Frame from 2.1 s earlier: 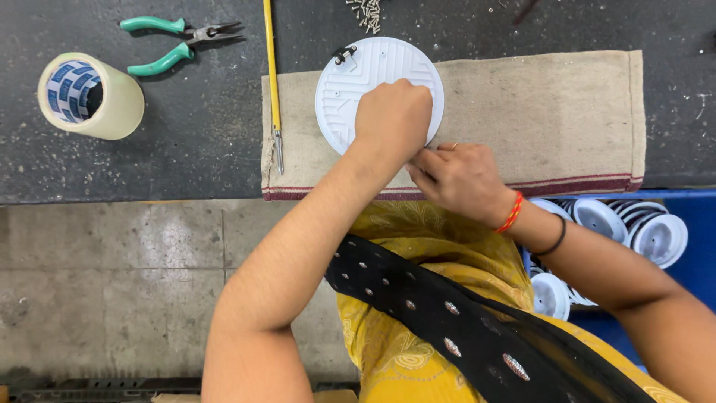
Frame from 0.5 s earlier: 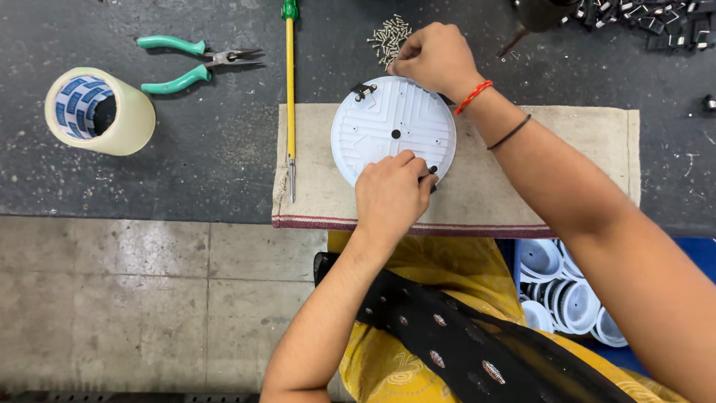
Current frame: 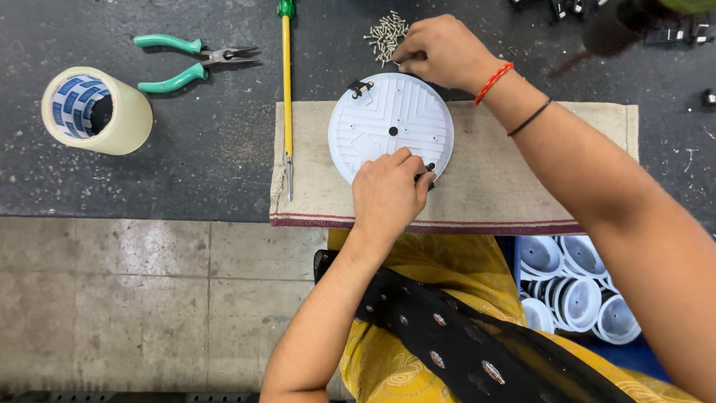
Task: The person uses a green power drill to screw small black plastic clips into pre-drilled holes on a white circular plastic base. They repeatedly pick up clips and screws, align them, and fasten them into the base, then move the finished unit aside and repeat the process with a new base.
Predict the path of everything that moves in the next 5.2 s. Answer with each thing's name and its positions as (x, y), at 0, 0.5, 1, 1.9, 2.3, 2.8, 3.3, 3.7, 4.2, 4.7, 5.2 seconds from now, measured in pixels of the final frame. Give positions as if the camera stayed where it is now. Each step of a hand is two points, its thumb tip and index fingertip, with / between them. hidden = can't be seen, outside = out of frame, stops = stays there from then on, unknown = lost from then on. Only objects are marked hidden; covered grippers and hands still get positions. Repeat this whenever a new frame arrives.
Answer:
green power drill: (632, 20) (632, 20) (632, 20) (588, 78) (593, 89) (595, 109) (591, 102) (660, 69) (676, 79) (664, 91) (662, 103)
left hand: (431, 177)/(419, 178) (431, 177)/(418, 177) (431, 178)/(419, 174) (436, 177)/(423, 176) (438, 177)/(423, 174) (440, 174)/(425, 173) (442, 173)/(427, 173) (383, 71)/(384, 70) (371, 37)/(370, 36) (417, 179)/(419, 173) (420, 178)/(425, 169)
right hand: (405, 67)/(399, 59) (429, 104)/(427, 96) (445, 167)/(439, 160) (514, 83)/(544, 58) (492, 112)/(528, 89) (482, 130)/(519, 108) (474, 130)/(510, 96) (587, 81)/(632, 45) (595, 96)/(657, 52) (565, 113)/(630, 67) (546, 133)/(600, 89)

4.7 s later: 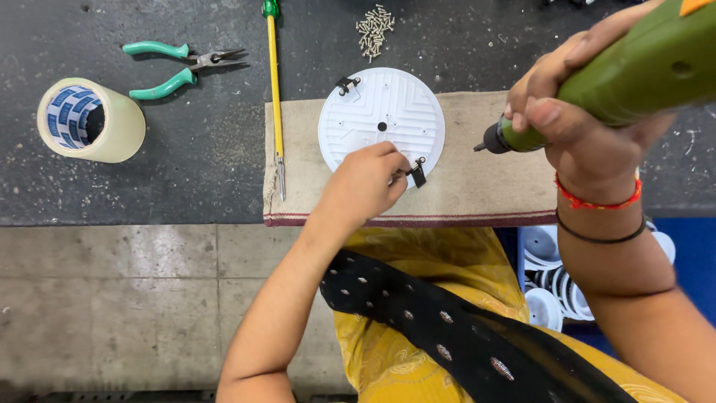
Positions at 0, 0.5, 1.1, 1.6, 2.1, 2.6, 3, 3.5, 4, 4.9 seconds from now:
white round plastic base: (381, 128) (381, 128) (381, 128) (381, 128) (381, 128) (381, 128) (381, 128) (381, 128) (402, 156) (436, 225)
green power drill: (632, 73) (629, 84) (629, 92) (612, 95) (579, 82) (573, 81) (574, 98) (568, 93) (630, 9) outside
small black spring clip: (417, 172) (417, 172) (417, 172) (417, 172) (417, 172) (417, 172) (417, 172) (417, 172) (435, 205) (469, 246)
left hand: (403, 174)/(405, 168) (407, 172)/(411, 164) (418, 166)/(421, 160) (413, 178)/(405, 143) (429, 179)/(391, 129) (428, 178)/(389, 129) (427, 179)/(389, 128) (424, 176)/(390, 126) (430, 234)/(423, 194) (443, 265)/(451, 234)
right hand: (532, 100)/(590, 51) (513, 121)/(562, 74) (505, 128)/(556, 81) (479, 137)/(526, 96) (448, 125)/(479, 96) (458, 121)/(489, 94) (452, 126)/(484, 99) (445, 135)/(475, 101) (518, 85)/(552, 17) (448, 265)/(466, 232)

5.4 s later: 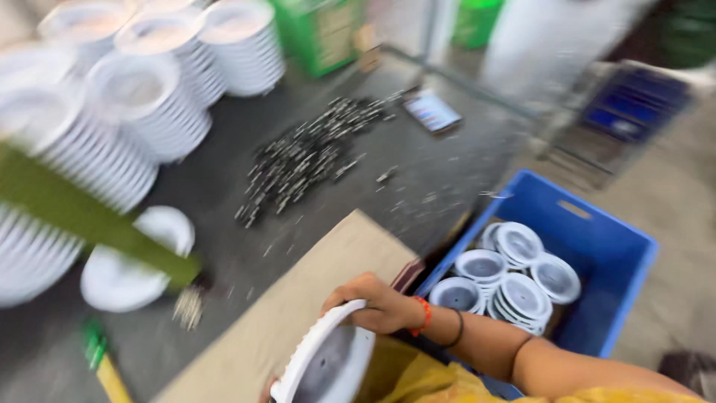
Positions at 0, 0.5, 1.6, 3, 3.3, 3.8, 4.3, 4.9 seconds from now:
white round plastic base: (327, 358) (450, 155) (411, 178) stops
white round plastic base: (136, 259) (136, 259) (184, 319) (252, 361) stops
green power drill: (73, 210) (73, 210) (73, 210) (297, 247) (277, 248) (293, 272) (244, 251) (207, 237)
left hand: (300, 387)/(275, 371) (291, 368)/(280, 359) (103, 324)/(125, 314) (301, 349)/(254, 340) (296, 347)/(256, 339) (302, 351)/(263, 339) (293, 353)/(272, 343) (291, 357)/(275, 345)
right hand: (346, 317)/(335, 307) (469, 160)/(465, 156) (326, 186)/(310, 177) (262, 319)/(265, 297) (257, 318)/(259, 297) (270, 337)/(269, 315) (245, 326)/(244, 301) (311, 278)/(310, 272)

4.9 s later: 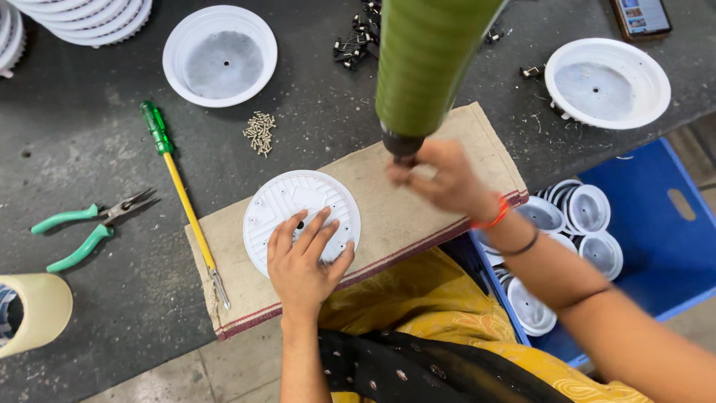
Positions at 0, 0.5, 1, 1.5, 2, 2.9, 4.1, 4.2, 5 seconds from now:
small black spring clip: hidden hidden (438, 72) (377, 220) (351, 255) (358, 268) (342, 239) stops
left hand: (348, 240)/(335, 223) (352, 244)/(340, 226) (357, 238)/(341, 225) (384, 255)/(373, 238) (342, 267)/(337, 259) (337, 271)/(354, 272) (326, 238)/(315, 228) (326, 239)/(314, 229) (319, 234)/(314, 227)
right hand: (401, 170)/(401, 162) (466, 52)/(480, 41) (438, 71)/(450, 57) (391, 214)/(390, 210) (366, 253)/(359, 243) (373, 267)/(368, 267) (344, 256)/(354, 241) (346, 246)/(355, 235) (331, 218)/(337, 218)

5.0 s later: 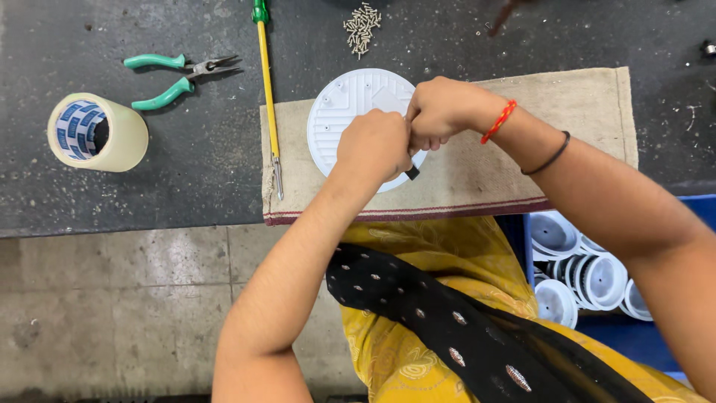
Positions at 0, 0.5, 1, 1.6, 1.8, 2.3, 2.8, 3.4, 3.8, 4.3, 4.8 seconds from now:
green power drill: (506, 13) (506, 13) (506, 13) (506, 13) (506, 13) (506, 13) (506, 13) (506, 13) (568, 55) (567, 71) (569, 112)
small silver screw: hidden hidden hidden hidden hidden hidden (414, 143) (413, 165) (413, 165) (413, 165) hidden
left hand: (397, 156)/(393, 148) (400, 166)/(392, 155) (397, 159)/(393, 152) (411, 138)/(411, 137) (413, 172)/(401, 168) (410, 171)/(402, 173) (410, 171)/(401, 172) (415, 174)/(405, 176) stops
right hand: (415, 144)/(421, 147) (422, 146)/(414, 149) (421, 143)/(419, 147) (417, 191)/(413, 184) (435, 166)/(432, 156) (385, 26)/(383, 14) (426, 137)/(417, 134) (487, 82)/(480, 79) (502, 73)/(519, 51) (466, 99)/(495, 77) (444, 133)/(473, 104)

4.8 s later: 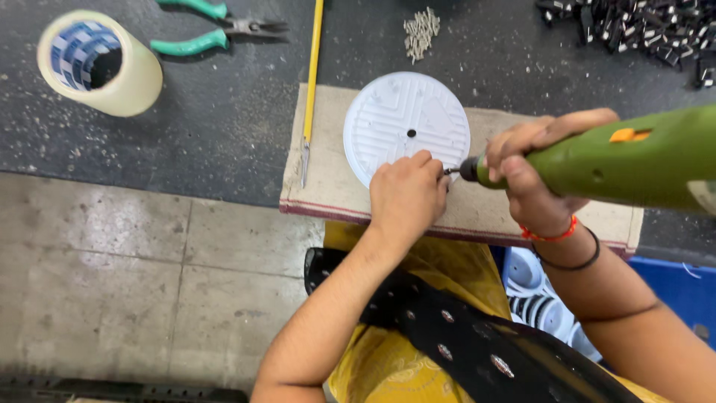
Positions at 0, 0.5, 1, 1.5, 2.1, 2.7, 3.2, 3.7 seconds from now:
green power drill: (621, 160) (642, 100) outside (715, 115) (679, 138) (647, 138) (624, 135) (627, 145)
left hand: (448, 181)/(435, 180) (451, 175)/(438, 173) (400, 27)/(408, 21) (406, 34)/(407, 32) (431, 184)/(433, 174) (433, 192)/(428, 172) stops
right hand: (515, 151)/(558, 131) (526, 129)/(563, 103) (618, 120)/(658, 97) (605, 126)/(646, 107) (554, 148)/(597, 123) (520, 154)/(557, 131) (502, 149)/(538, 128) (485, 165)/(517, 139)

